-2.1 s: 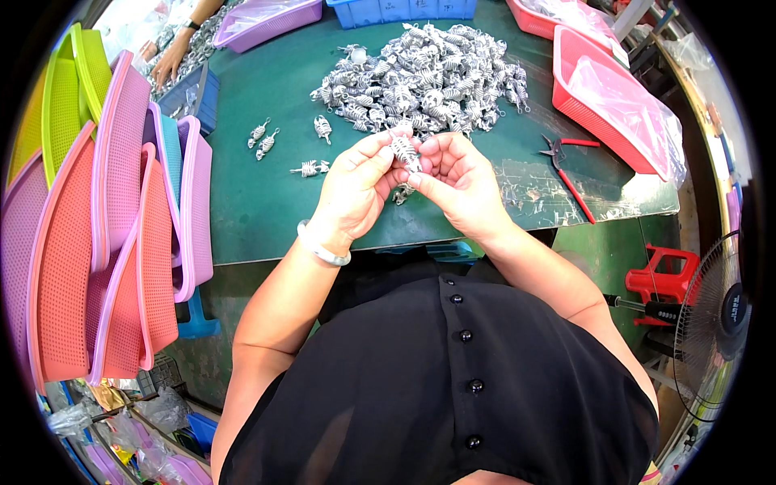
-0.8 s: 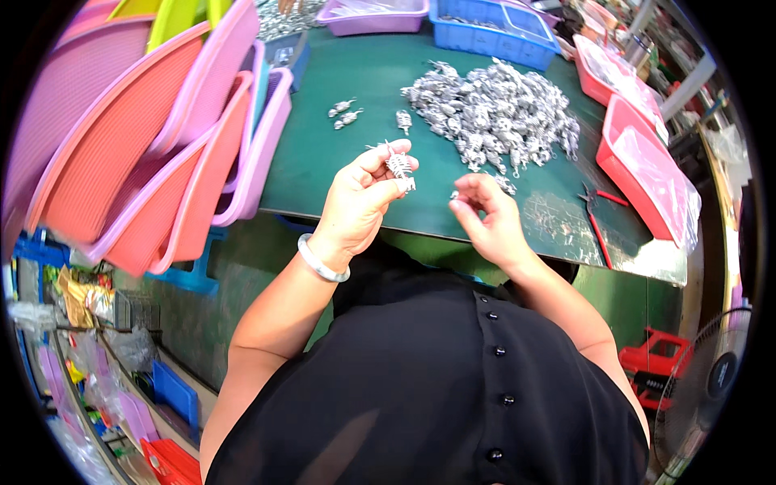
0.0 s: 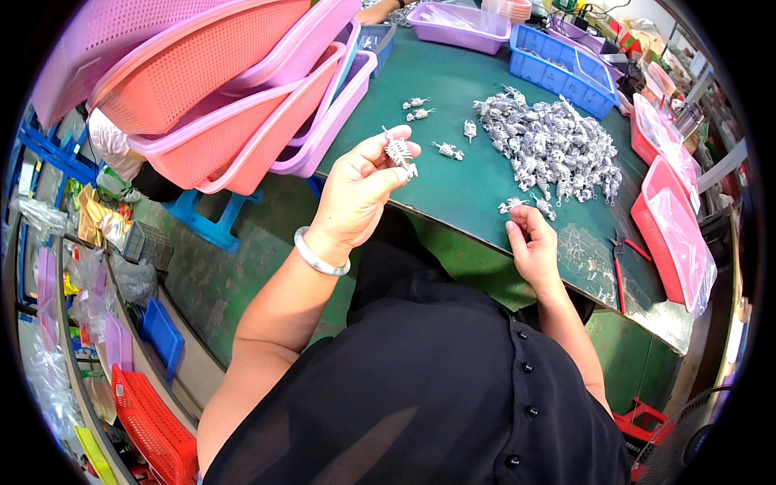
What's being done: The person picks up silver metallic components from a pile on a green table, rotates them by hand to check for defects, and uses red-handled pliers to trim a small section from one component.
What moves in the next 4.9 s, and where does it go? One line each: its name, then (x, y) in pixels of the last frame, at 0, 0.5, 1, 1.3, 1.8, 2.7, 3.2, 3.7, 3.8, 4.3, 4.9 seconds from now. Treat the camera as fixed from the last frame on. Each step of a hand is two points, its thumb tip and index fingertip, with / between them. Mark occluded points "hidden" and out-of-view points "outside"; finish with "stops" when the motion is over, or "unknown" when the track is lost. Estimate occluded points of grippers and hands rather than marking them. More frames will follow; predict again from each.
silver skeleton-shaped component: (400, 155) (400, 159) (407, 159) (401, 167) (426, 183) (479, 217) (481, 222) (480, 226) (479, 224) (471, 193) (477, 197)
left hand: (403, 172)/(408, 130) (404, 173)/(407, 135) (410, 174)/(415, 140) (402, 180)/(409, 149) (424, 192)/(436, 169) (491, 199)/(495, 203) (493, 206)/(496, 209) (493, 209)/(498, 211) (488, 203)/(495, 206) (465, 197)/(481, 182) (474, 203)/(488, 184)
right hand: (510, 224)/(513, 212) (511, 224)/(513, 212) (512, 225)/(514, 214) (516, 226)/(517, 217) (519, 215)/(518, 201) (514, 195)/(511, 201) (515, 188)/(511, 192) (514, 184)/(510, 189) (514, 183)/(511, 190) (516, 194)/(515, 181) (494, 203)/(491, 182)

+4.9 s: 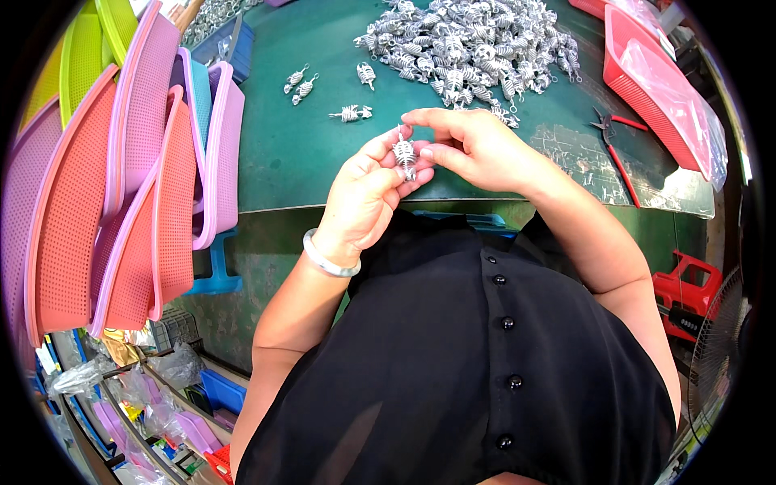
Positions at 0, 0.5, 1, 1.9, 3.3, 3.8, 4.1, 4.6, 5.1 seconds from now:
silver skeleton-shaped component: (405, 155) (333, 216) (192, 327) (146, 261) (130, 214) (136, 211) hidden hidden hidden
left hand: (403, 166)/(412, 131) (331, 228)/(334, 201) (200, 328)/(189, 322) (150, 262)/(144, 258) (133, 213)/(129, 212) (138, 213)/(132, 211) (137, 214)/(131, 211) (149, 243)/(152, 236) (369, 292)/(370, 294)
right hand: (427, 153)/(413, 128) (364, 198)/(351, 181) (372, 170)/(363, 165) (391, 157)/(390, 155) (390, 161)/(392, 160) (391, 162)/(392, 161) (389, 162)/(391, 161) (380, 163)/(381, 162) (376, 171)/(376, 170)

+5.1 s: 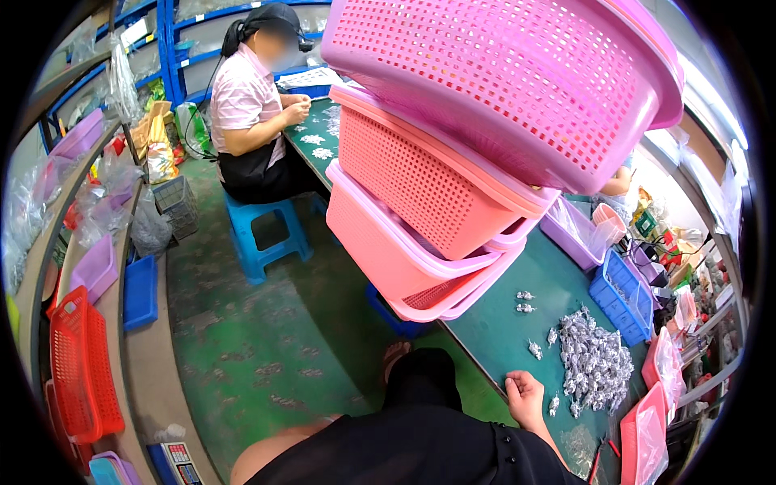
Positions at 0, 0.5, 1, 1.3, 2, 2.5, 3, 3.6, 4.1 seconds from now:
left hand: (338, 412)/(335, 413) (332, 372)/(332, 378) (334, 416)/(331, 413) (334, 399)/(333, 400) (332, 401)/(330, 405) (340, 402)/(341, 405) stops

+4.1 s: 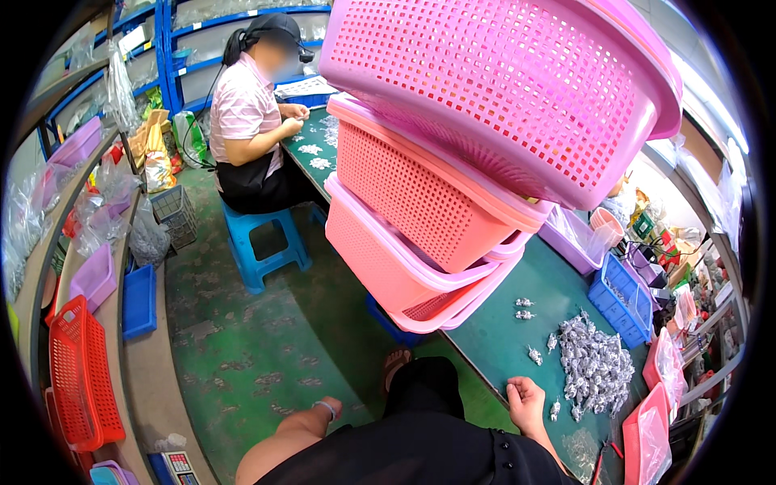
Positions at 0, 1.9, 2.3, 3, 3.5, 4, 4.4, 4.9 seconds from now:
left hand: (339, 408)/(337, 412) (339, 413)/(340, 415) (338, 415)/(338, 416) (339, 412)/(339, 414) (338, 409)/(337, 411) (336, 410)/(335, 414) (319, 412)/(316, 410) (322, 407)/(316, 403)

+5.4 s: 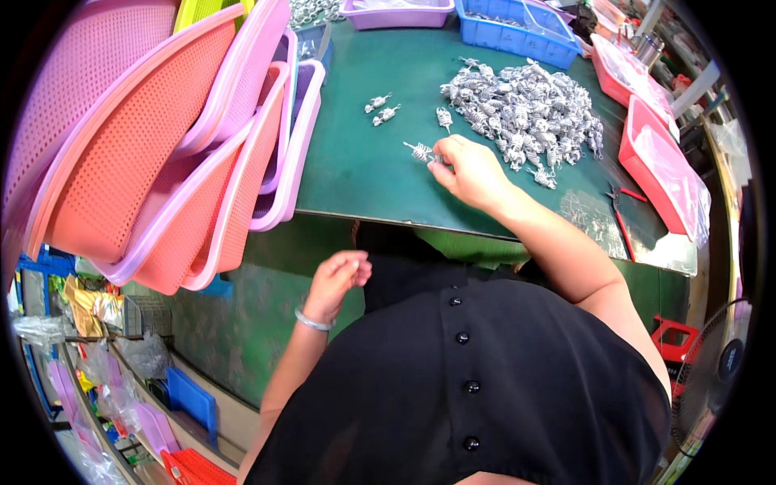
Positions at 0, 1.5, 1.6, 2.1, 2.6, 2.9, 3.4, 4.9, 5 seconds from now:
silver skeleton-shaped component: (422, 152) (423, 177) (424, 178) (425, 172) (424, 173) (426, 173) (406, 178) (398, 184) (395, 186)
left hand: (353, 262)/(362, 256) (412, 164)/(426, 162) (413, 165)/(427, 162) (410, 165)/(422, 154) (408, 166)/(418, 146) (411, 166)/(420, 148) (394, 167)/(404, 153) (386, 174)/(398, 160) (386, 175)/(396, 160)
right hand: (433, 168)/(438, 157) (435, 197)/(431, 199) (436, 197)/(432, 199) (437, 188)/(435, 187) (438, 193)/(444, 183) (439, 195)/(443, 185) (445, 232)/(449, 224) (509, 217)/(520, 205) (507, 217)/(519, 205)

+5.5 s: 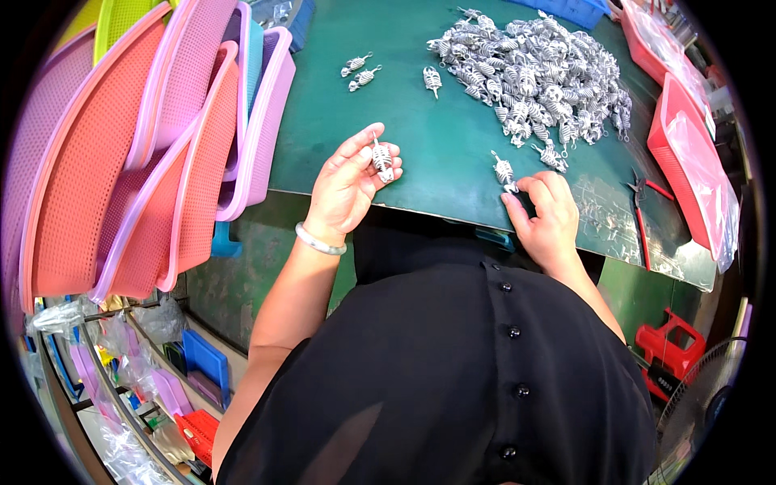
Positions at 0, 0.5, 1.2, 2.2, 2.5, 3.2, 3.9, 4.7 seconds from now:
silver skeleton-shaped component: (382, 160) (378, 161) (369, 173) (445, 194) (444, 195) (402, 202) (348, 262) (187, 283)
silver skeleton-shaped component: (432, 79) (432, 79) (425, 99) (486, 149) (484, 148) (422, 147) (349, 222) (182, 274)
left hand: (366, 150)/(380, 128) (363, 151)/(377, 129) (376, 146)/(382, 136) (464, 160)/(469, 169) (464, 163)/(468, 170) (414, 166)/(418, 174) (340, 231)/(353, 226) (168, 295)/(176, 274)
right hand: (511, 197)/(523, 187) (510, 196)/(525, 184) (433, 103)/(429, 90) (482, 124)/(475, 116) (479, 121)/(471, 114) (439, 120)/(421, 117) (356, 212)/(347, 199) (391, 178)/(383, 167)

